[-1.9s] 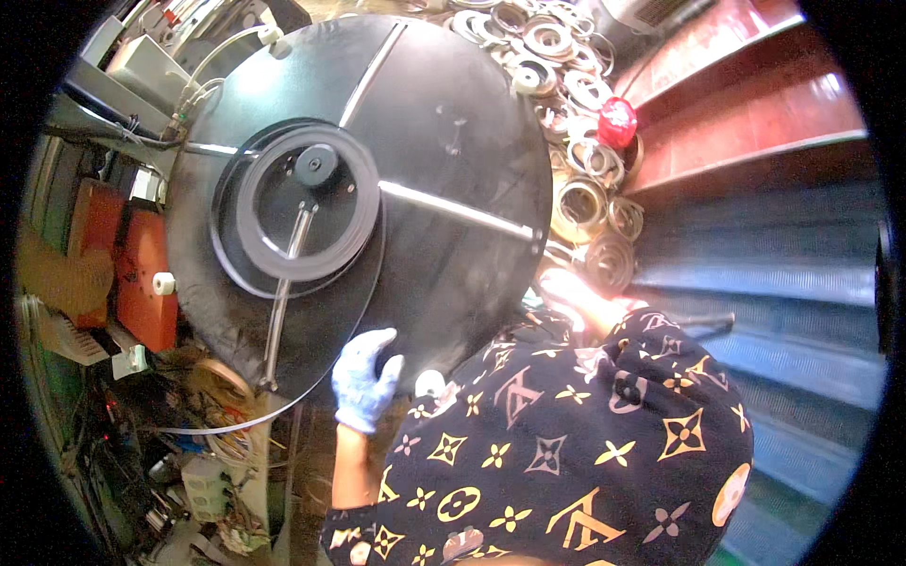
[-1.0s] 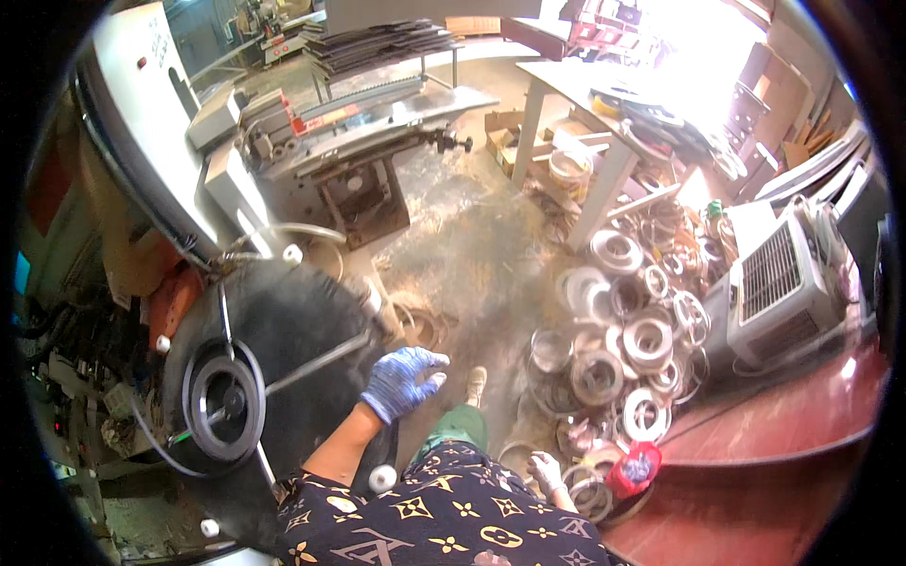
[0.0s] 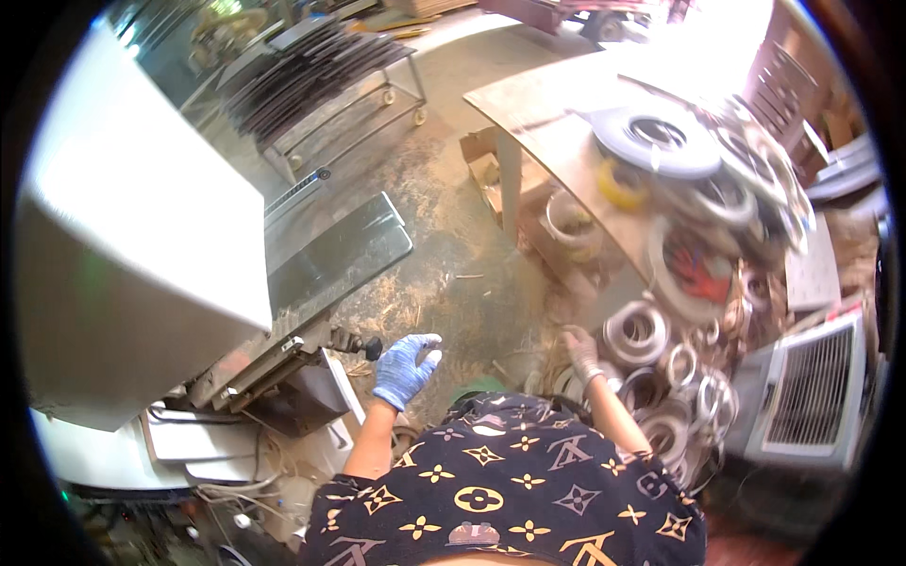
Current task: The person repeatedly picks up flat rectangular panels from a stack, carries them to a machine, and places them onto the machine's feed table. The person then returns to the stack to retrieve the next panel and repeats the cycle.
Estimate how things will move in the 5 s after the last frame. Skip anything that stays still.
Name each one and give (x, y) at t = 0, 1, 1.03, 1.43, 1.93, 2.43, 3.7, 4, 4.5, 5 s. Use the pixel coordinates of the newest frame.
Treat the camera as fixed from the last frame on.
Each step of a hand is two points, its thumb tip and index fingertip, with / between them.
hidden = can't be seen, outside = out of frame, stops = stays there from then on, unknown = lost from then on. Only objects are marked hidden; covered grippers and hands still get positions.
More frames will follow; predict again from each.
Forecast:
grey rectangular panel with white label: hidden (242, 67) (242, 67) (242, 67) (242, 67) (244, 63) (279, 132) (321, 168) (326, 251) (301, 313)
left hand: (439, 352)/(435, 340) (353, 214)/(338, 217) (344, 207)/(331, 212) (286, 121)/(270, 128) (224, 99)/(214, 104) (229, 88)/(224, 93) (328, 111)/(321, 126) (396, 108)/(397, 136) (403, 176)/(405, 192) (358, 230)/(359, 242)
right hand: (564, 333)/(563, 329) (390, 153)/(390, 159) (386, 149)/(386, 154) (361, 83)/(359, 86) (286, 57)/(286, 53) (270, 52)/(273, 51) (283, 80)/(277, 86) (279, 152)/(278, 165) (274, 252)/(279, 261) (236, 292)/(243, 302)

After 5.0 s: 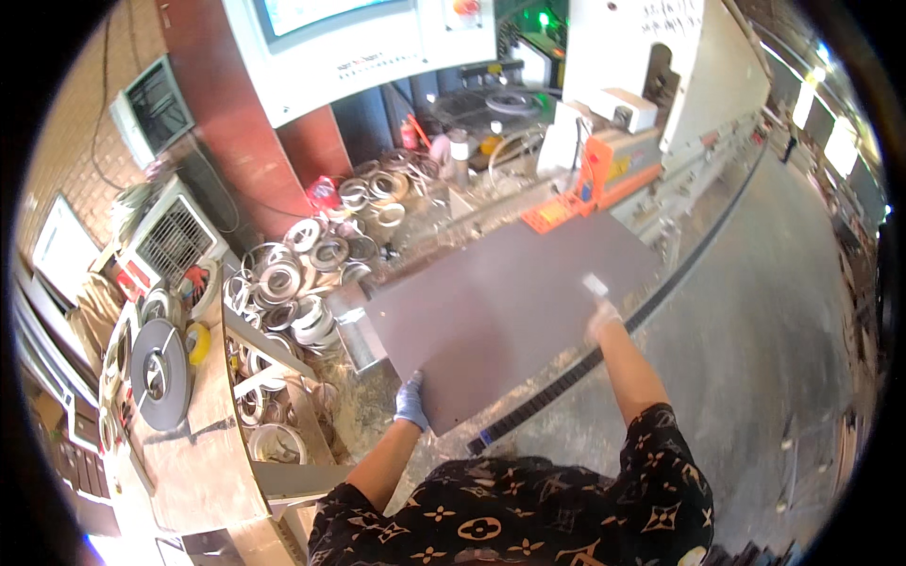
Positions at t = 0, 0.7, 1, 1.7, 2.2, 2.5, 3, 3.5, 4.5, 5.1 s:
grey rectangular panel with white label: (510, 308) (680, 213) (680, 213) (680, 213) (680, 213) (680, 213) (680, 213) (680, 213) (680, 213) hidden
grey rectangular panel with white label: hidden hidden hidden hidden hidden hidden outside (451, 420) (461, 328) (527, 291)
left hand: (416, 369)/(427, 368) (432, 328)/(434, 320) (477, 376)/(493, 371) (566, 543)/(577, 544) outside unknown
right hand: (597, 293)/(591, 294) (593, 413)/(598, 409) (608, 504)/(613, 499) unknown

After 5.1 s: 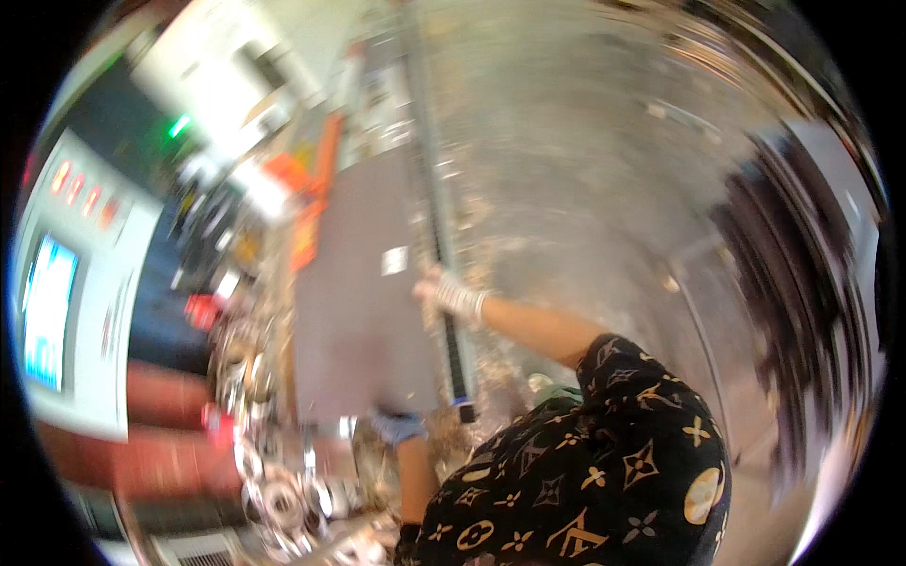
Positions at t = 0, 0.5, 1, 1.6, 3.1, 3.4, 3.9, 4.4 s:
grey rectangular panel with white label: (362, 283) (368, 109) stops
grey rectangular panel with white label: hidden hidden hidden hidden (358, 437) (334, 381) (329, 320) (345, 290)
left hand: (368, 404)/(380, 389) (446, 365)/(437, 352) (622, 381)/(611, 366) (831, 399)/(826, 387) (409, 517)/(400, 499) (386, 484)/(391, 471) (382, 474)/(387, 457) (365, 422)/(371, 408)
right hand: (415, 293)/(418, 276) (818, 376)/(820, 371) (871, 378)/(871, 373) (826, 456)/(824, 450) (409, 326)/(401, 326) (379, 311)/(379, 307) (376, 285)/(374, 293) (395, 253)/(396, 249)

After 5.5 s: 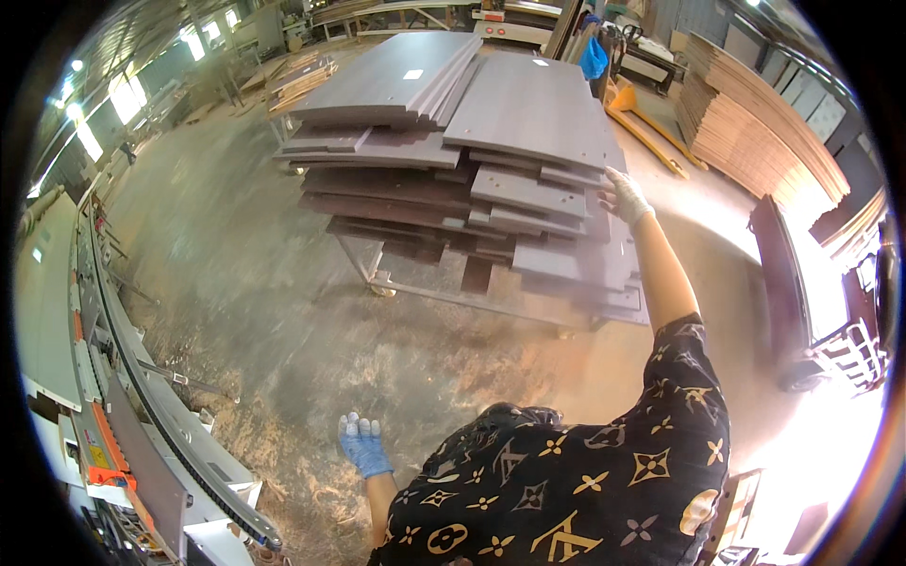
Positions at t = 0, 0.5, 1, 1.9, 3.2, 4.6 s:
grey rectangular panel with white label: (531, 108) (517, 151) (439, 326) outside (230, 551) (110, 393)
left hand: (346, 429)/(341, 419) (433, 338)/(433, 322) (320, 455)/(331, 430) outside outside outside
right hand: (605, 170)/(605, 176) (560, 256)/(550, 254) (562, 330)/(544, 318) (230, 528)/(236, 528) (179, 510)/(189, 517) (243, 522)/(237, 524)

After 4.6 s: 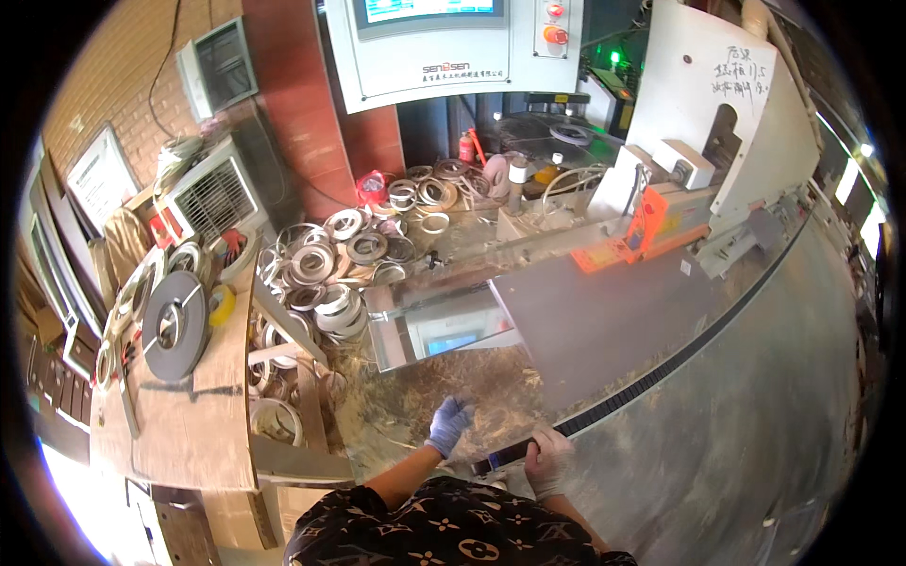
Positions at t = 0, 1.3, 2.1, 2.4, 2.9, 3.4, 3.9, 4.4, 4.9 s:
grey rectangular panel with white label: hidden hidden hidden hidden hidden hidden outside (509, 431) (509, 362)
left hand: (469, 407)/(469, 397) (452, 42)/(451, 12) (552, 468)/(574, 453) (581, 511)/(601, 499) (606, 554)/(622, 545) outside (538, 551)/(559, 527) (363, 468)/(385, 452) (391, 404)/(406, 405)
right hand: (536, 442)/(539, 432) (501, 492)/(516, 487) outside unknown

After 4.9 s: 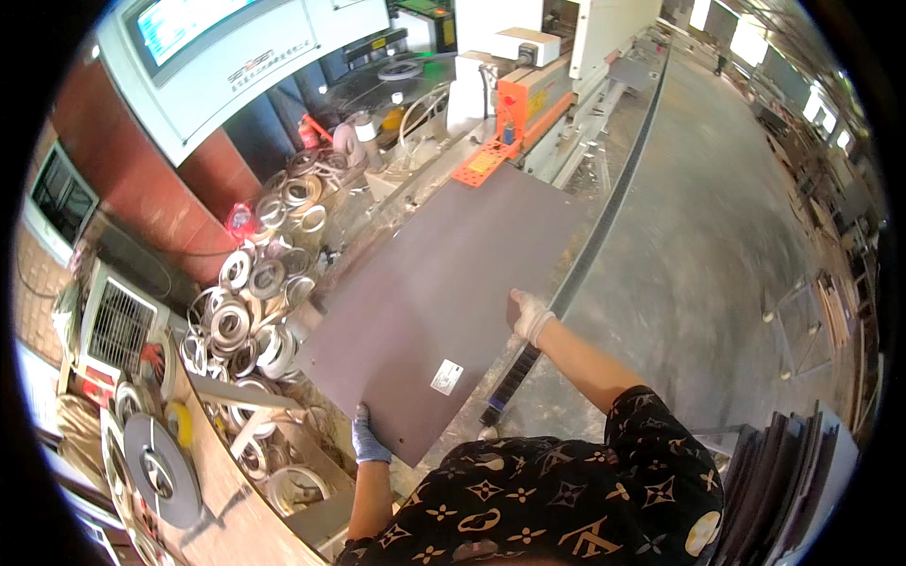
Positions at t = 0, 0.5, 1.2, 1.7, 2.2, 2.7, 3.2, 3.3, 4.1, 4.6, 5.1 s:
grey rectangular panel with white label: (436, 300) (500, 247) (679, 203) stops
grey rectangular panel with white label: hidden hidden hidden hidden (802, 511) (724, 471) (497, 400) (474, 378) (438, 314) (449, 296) (469, 275)
left hand: (362, 402)/(375, 395) (404, 332)/(416, 326) (600, 383)/(595, 365) (625, 429)/(621, 409) (756, 475)/(754, 477) (571, 451)/(582, 421) (372, 491)/(376, 462) (364, 484)/(369, 459) (353, 425)/(369, 418) (356, 416)/(371, 409) (376, 381)/(396, 371)
right hand: (512, 288)/(508, 294) (556, 255)/(567, 254) (789, 549)/(782, 545) (799, 529)/(795, 527) outside/(769, 553) (718, 530)/(717, 508) (580, 388)/(566, 377) (553, 364)/(538, 355) (525, 312)/(506, 300) (528, 300)/(508, 290) (543, 262)/(528, 259)

